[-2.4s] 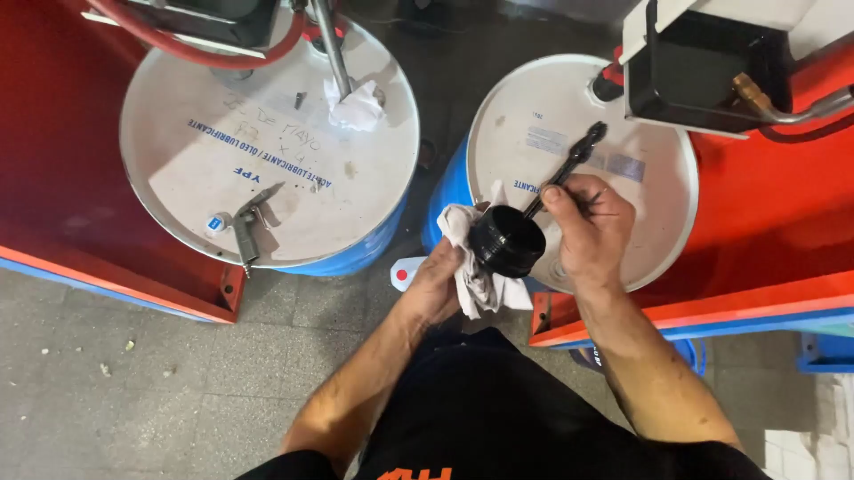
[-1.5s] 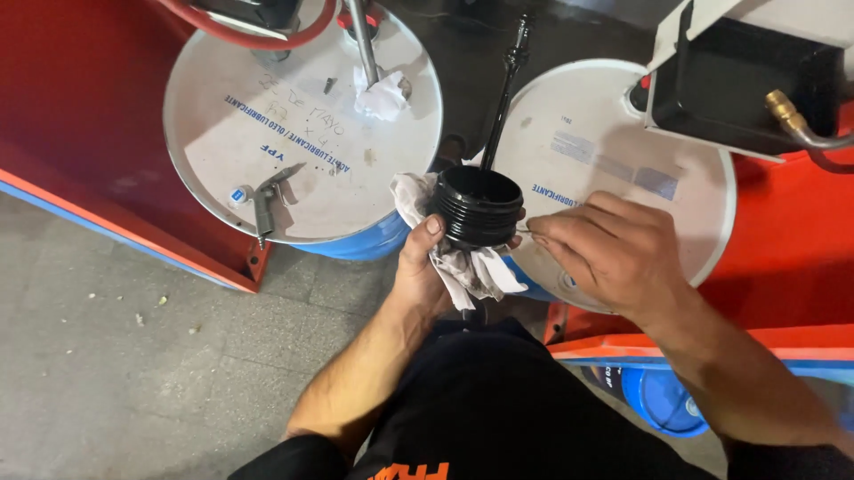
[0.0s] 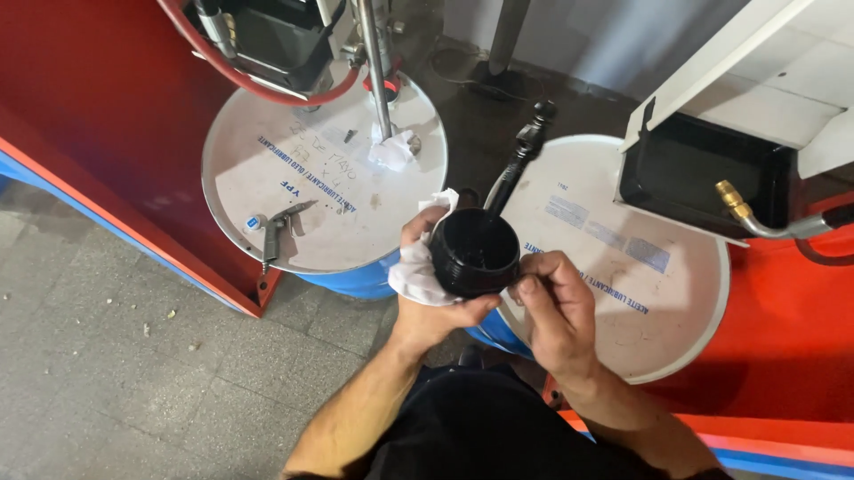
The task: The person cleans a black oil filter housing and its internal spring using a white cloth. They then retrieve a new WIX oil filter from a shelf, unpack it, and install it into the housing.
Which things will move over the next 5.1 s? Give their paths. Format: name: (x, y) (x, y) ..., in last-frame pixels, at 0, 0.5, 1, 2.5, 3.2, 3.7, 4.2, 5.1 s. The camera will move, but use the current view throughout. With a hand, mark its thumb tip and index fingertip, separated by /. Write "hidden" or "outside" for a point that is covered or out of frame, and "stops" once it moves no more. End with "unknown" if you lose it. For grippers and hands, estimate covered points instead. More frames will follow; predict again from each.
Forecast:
black oil filter housing: (475, 251) (469, 254) (450, 264) outside outside outside outside outside
white cloth: (419, 267) (416, 261) (404, 270) outside outside outside outside outside
thin metal pick: (518, 276) (513, 260) (505, 294) (100, 299) outside outside outside hidden
large black rubber O-ring: (478, 281) (474, 272) (463, 273) (82, 312) outside outside outside hidden
left hand: (500, 306)/(447, 220) (487, 298)/(447, 216) (459, 301)/(424, 221) outside/(9, 474) outside unknown
right hand: (526, 281)/(516, 277) (520, 263)/(512, 268) (511, 293)/(502, 296) (101, 300)/(101, 297) outside outside outside outside

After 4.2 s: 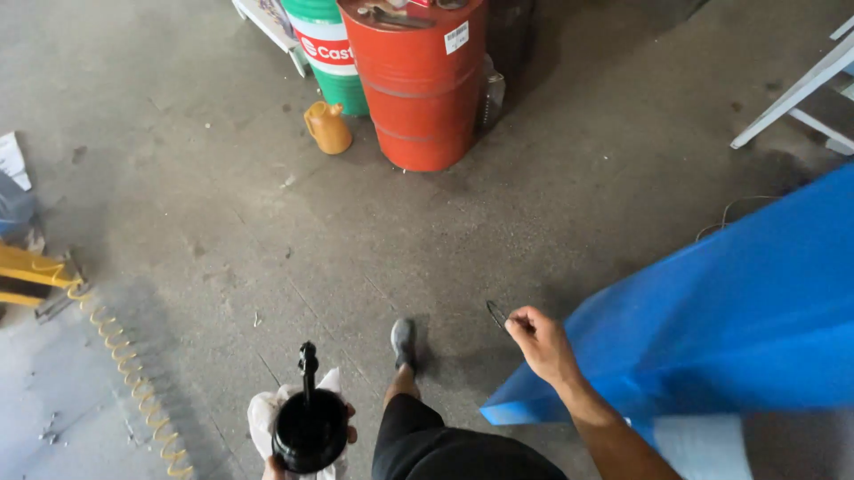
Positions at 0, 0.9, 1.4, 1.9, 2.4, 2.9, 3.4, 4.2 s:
black oil filter housing: (310, 428) (394, 27) outside outside outside outside outside outside
white cloth: (274, 420) (371, 19) outside outside outside outside outside outside
thin metal pick: (514, 321) hidden hidden hidden hidden hidden outside outside
left hand: (270, 456)/(318, 394) (379, 16)/(401, 32) outside outside outside outside outside outside
right hand: (509, 323)/(509, 323) outside outside outside outside outside outside outside

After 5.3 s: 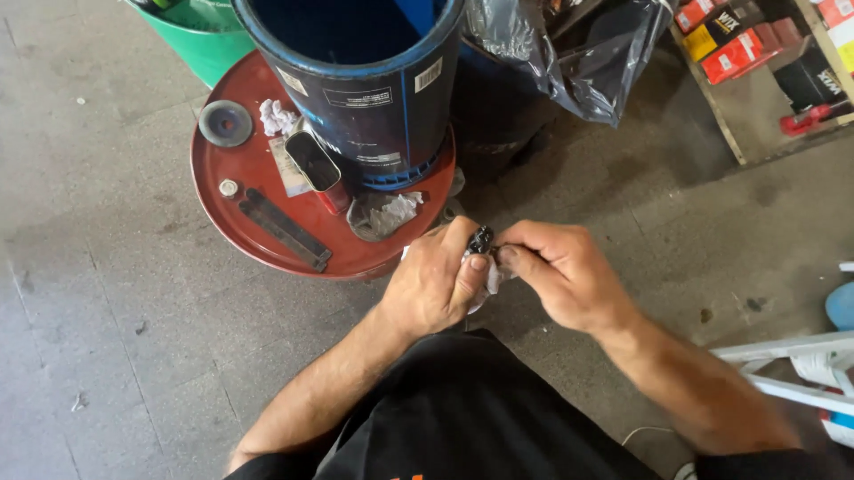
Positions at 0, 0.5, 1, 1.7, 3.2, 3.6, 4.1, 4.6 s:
black oil filter housing: (480, 244) (493, 252) (492, 247) (504, 246) (531, 203) (532, 201) (600, 206) (630, 135)
white cloth: (487, 277) (496, 297) (493, 301) (406, 271) (422, 264) (519, 256) (577, 270) (611, 191)
thin metal pick: (496, 249) (513, 261) (516, 261) (518, 260) hidden hidden (615, 204) (654, 127)
left hand: (479, 265)/(482, 245) (487, 269)/(494, 261) (487, 264)/(491, 262) (497, 261)/(500, 229) (514, 216)/(527, 180) (518, 220)/(536, 172) (588, 229)/(610, 181) (617, 159)/(638, 112)
right hand: (503, 249)/(493, 265) (513, 259)/(500, 257) (513, 251)/(506, 252) (515, 261)/(514, 264) (539, 215)/(530, 225) (547, 203)/(539, 204) (613, 203)/(615, 200) (653, 123)/(654, 121)

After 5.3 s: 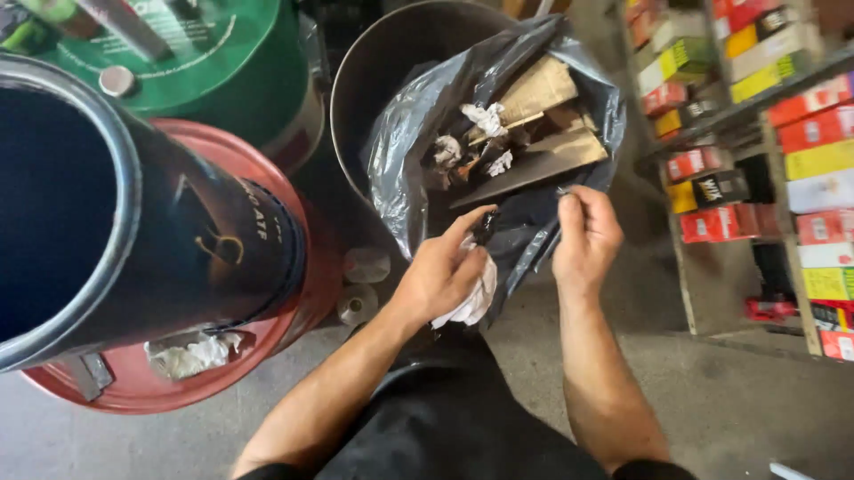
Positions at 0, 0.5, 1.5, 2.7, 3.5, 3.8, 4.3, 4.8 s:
black oil filter housing: (482, 229) (524, 211) (550, 224) (512, 188) (486, 210) (486, 218) (497, 217) (503, 211)
white cloth: (471, 293) (507, 263) (451, 222) (516, 238) (494, 273) (496, 286) (509, 281) (516, 261)
thin metal pick: (564, 192) (555, 189) hidden (535, 185) (511, 213) (509, 219) (517, 223) (515, 213)
left hand: (475, 262)/(488, 210) (523, 222)/(538, 204) (574, 239)/(526, 235) (507, 191)/(523, 179) (484, 209)/(504, 199) (487, 216)/(499, 212) (502, 225)/(499, 206) (500, 218)/(505, 197)
right hand: (564, 201)/(560, 198) (538, 205)/(534, 192) (567, 246)/(559, 231) (551, 183)/(546, 190) (531, 210)/(517, 212) (523, 221)/(519, 212) (530, 227)/(532, 248) (527, 218)/(523, 238)

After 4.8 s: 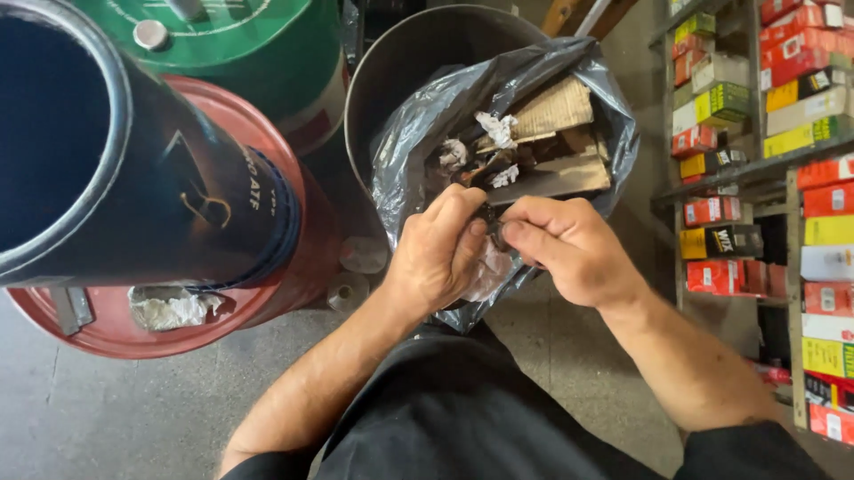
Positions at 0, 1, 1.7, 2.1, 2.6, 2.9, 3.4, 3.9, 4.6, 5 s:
black oil filter housing: (486, 217) (518, 235) (519, 225) (527, 228) (514, 233) (482, 241) (348, 304) outside outside (172, 391)
white cloth: (488, 269) (515, 302) (514, 265) (397, 247) (408, 241) (472, 274) (379, 333) outside outside outside
thin metal pick: (499, 223) hidden hidden hidden (552, 227) (412, 265) (269, 303) (182, 327) hidden hidden
left hand: (481, 224)/(492, 204) (511, 247)/(530, 223) (518, 242)/(523, 214) (512, 236)/(521, 222) (513, 250)/(510, 232) (481, 253)/(478, 232) (353, 314)/(350, 295) outside outside outside
right hand: (509, 229)/(503, 249) (532, 245)/(528, 236) (541, 237)/(529, 243) (542, 229)/(535, 236) (532, 231)/(520, 229) (539, 192)/(529, 188) (517, 183)/(519, 185) (212, 326)/(201, 323) outside/(82, 373) (165, 455)/(201, 344)

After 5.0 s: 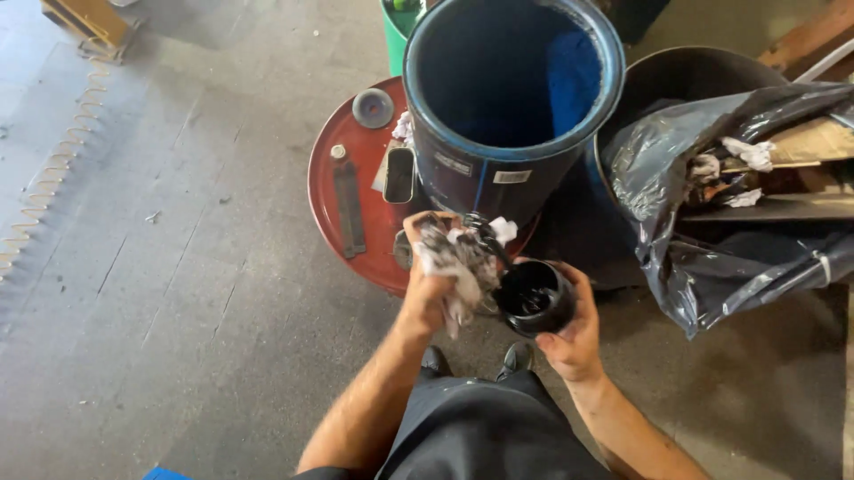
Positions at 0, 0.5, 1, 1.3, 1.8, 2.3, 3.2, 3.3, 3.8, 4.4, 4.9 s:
black oil filter housing: (532, 295) (567, 307) (606, 293) (625, 281) (656, 276) (770, 233) (675, 271) (686, 274) (654, 268) (646, 259) (684, 286)
white cloth: (458, 264) (515, 255) (586, 232) (614, 227) (615, 228) (576, 223) (745, 220) (701, 229) (709, 264) (701, 260) (614, 249)
left hand: (468, 272)/(453, 217) (478, 196)/(518, 233) (554, 156)/(590, 211) (587, 151)/(618, 203) (590, 232)/(637, 156) (450, 262)/(454, 233) (679, 296)/(673, 241) (677, 285)/(682, 257) (669, 272)/(662, 273) (657, 279)/(630, 239) (703, 325)/(643, 237)
right hand: (533, 342)/(552, 264) (547, 343)/(593, 280) (586, 327)/(637, 274) (587, 324)/(655, 263) (673, 331)/(679, 239) (780, 278)/(795, 202) (706, 269)/(760, 214) (720, 269)/(757, 225) (695, 307)/(708, 295) (664, 292)/(705, 274) (664, 346)/(676, 225)

